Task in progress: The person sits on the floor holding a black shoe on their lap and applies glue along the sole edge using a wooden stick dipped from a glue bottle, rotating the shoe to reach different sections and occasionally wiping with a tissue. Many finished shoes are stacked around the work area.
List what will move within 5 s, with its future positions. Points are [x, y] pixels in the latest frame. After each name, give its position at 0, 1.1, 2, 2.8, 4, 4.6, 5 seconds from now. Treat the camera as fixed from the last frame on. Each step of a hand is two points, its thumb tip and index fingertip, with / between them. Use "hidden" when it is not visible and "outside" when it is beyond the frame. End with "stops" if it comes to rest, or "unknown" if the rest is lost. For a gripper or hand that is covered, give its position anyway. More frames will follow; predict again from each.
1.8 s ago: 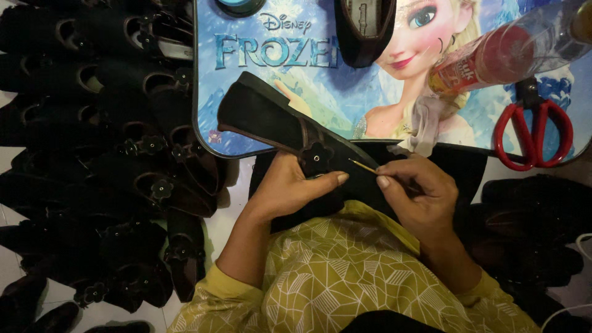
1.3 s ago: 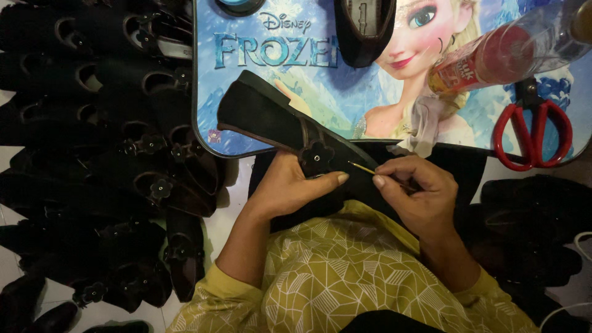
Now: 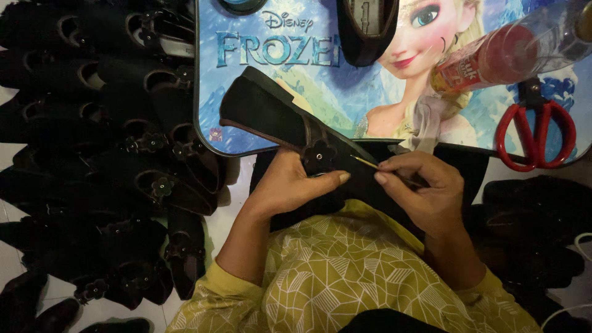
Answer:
right hand: [382, 177]/[387, 166] [381, 180]/[386, 172] [389, 175]/[388, 169] [393, 171]/[390, 168] [384, 184]/[389, 174] [392, 173]/[392, 167] [395, 169]/[390, 166]

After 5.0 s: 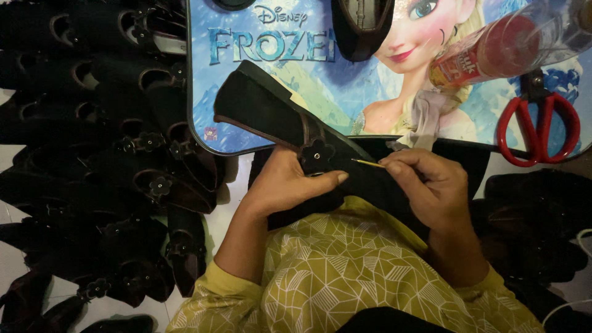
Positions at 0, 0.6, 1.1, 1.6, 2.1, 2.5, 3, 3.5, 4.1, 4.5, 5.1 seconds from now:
right hand: [394, 165]/[389, 162] [394, 163]/[389, 161] [383, 179]/[390, 169] [392, 167]/[393, 161] [384, 179]/[390, 169] [388, 178]/[390, 169] [385, 180]/[391, 170] [391, 178]/[390, 171] [380, 181]/[384, 173] [391, 170]/[390, 164] [389, 174]/[387, 171]

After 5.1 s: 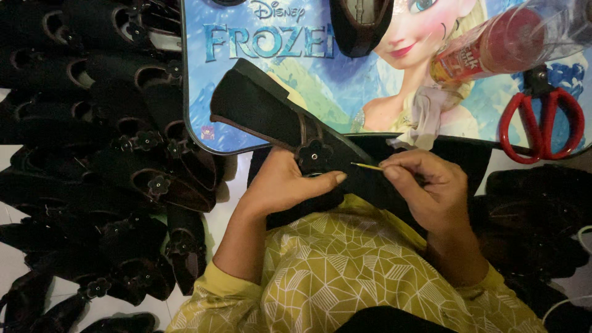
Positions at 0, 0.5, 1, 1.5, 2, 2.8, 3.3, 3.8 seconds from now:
black shoe with flower strap: [302, 134] [302, 134] [302, 134] [302, 134] [302, 135] [298, 150] [258, 125] [263, 125]
thin wooden stick: [375, 167] [371, 170] [373, 167] [370, 167] [370, 167] [367, 176] [354, 145] [342, 143]
left hand: [339, 179]/[335, 155] [339, 178]/[335, 153] [339, 178]/[335, 153] [340, 179]/[333, 154] [339, 180]/[331, 155] [335, 191]/[332, 167] [305, 165]/[297, 146] [310, 150]/[294, 115]
right hand: [389, 171]/[388, 168] [379, 178]/[386, 169] [389, 166]/[386, 165] [382, 172]/[382, 167] [380, 178]/[385, 168] [378, 182]/[379, 175] [370, 150]/[367, 142] [351, 150]/[355, 143]

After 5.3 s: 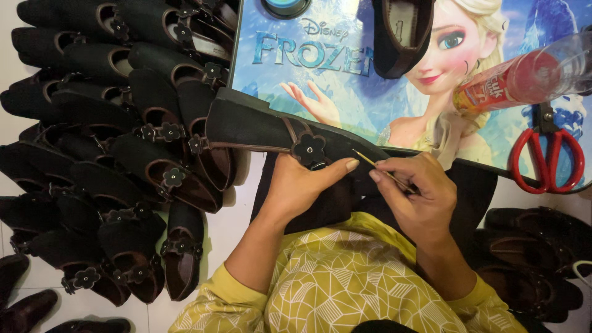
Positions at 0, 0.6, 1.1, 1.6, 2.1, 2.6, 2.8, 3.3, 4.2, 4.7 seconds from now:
black shoe with flower strap: [302, 136] [303, 136] [304, 136] [305, 137] [306, 139] [309, 152] [318, 161] stops
thin wooden stick: [374, 164] [372, 161] [375, 158] [373, 161] [371, 160] [398, 154] [386, 162] [380, 167] stops
left hand: [350, 166]/[324, 107] [352, 167]/[329, 112] [354, 168]/[323, 103] [355, 170]/[330, 107] [358, 170]/[326, 101] [360, 172]/[342, 127] [367, 172]/[358, 153] [366, 173]/[367, 163] stops
right hand: [374, 172]/[384, 164] [377, 168]/[385, 163] [382, 163]/[387, 156] [384, 163]/[384, 158] [380, 163]/[382, 157] [410, 160]/[406, 158] [399, 170]/[401, 162] [390, 175]/[394, 167] stops

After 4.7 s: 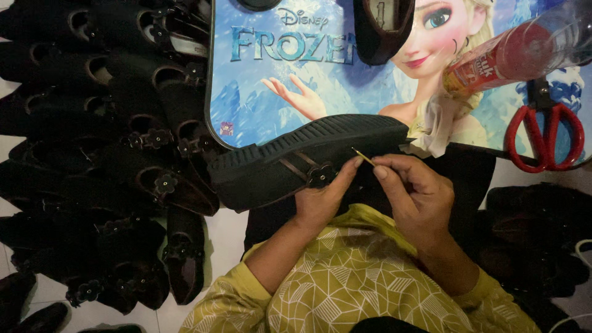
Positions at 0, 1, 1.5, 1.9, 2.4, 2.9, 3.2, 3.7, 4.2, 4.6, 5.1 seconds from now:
thin wooden stick: [370, 161] [370, 160] [375, 157] [373, 158] [370, 162] [376, 157] [370, 160] [364, 161] [364, 162] [363, 163] [376, 151]
right hand: [382, 168]/[380, 161] [377, 170]/[381, 159] [383, 167]/[387, 160] [382, 168]/[385, 161] [380, 169]/[382, 161] [385, 166]/[387, 159] [382, 167]/[380, 160] [371, 171]/[376, 161] [370, 172]/[375, 161] [375, 169]/[374, 162] [384, 161]/[384, 153]

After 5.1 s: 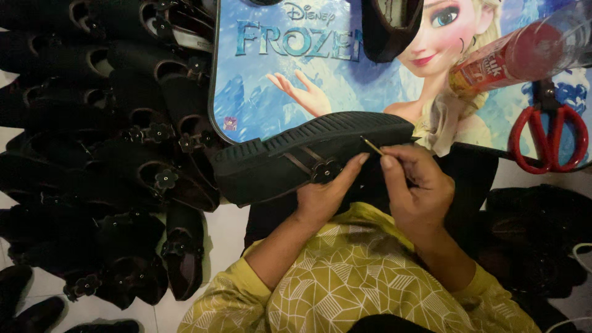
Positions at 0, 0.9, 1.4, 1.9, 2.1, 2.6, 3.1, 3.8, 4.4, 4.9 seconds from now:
black shoe with flower strap: [310, 154] [311, 155] [311, 155] [307, 145] [308, 142] [307, 141] [306, 138] stops
thin wooden stick: [378, 151] [370, 154] [371, 156] [403, 139] [396, 143] [483, 110] [591, 70] [515, 133] [511, 123] [507, 116]
plastic bottle with red label and yellow cap: [531, 49] [531, 49] [531, 49] [531, 49] [531, 49] [531, 49] [536, 48] [500, 75] [499, 74] [495, 73]
left hand: [361, 161]/[360, 150] [361, 165]/[364, 152] [360, 165]/[363, 154] [360, 149]/[352, 132] [361, 145]/[357, 136] [358, 145]/[351, 134] [339, 132]/[333, 133] [358, 142]/[349, 130] [359, 144]/[349, 133] [360, 143]/[349, 137]
right hand: [386, 161]/[386, 154] [379, 161]/[387, 152] [378, 162]/[386, 154] [408, 151]/[416, 143] [400, 151]/[409, 143] [563, 102]/outside [469, 81]/[546, 43] [483, 83]/[487, 66] [491, 93]/[502, 61] [486, 82]/[483, 60]

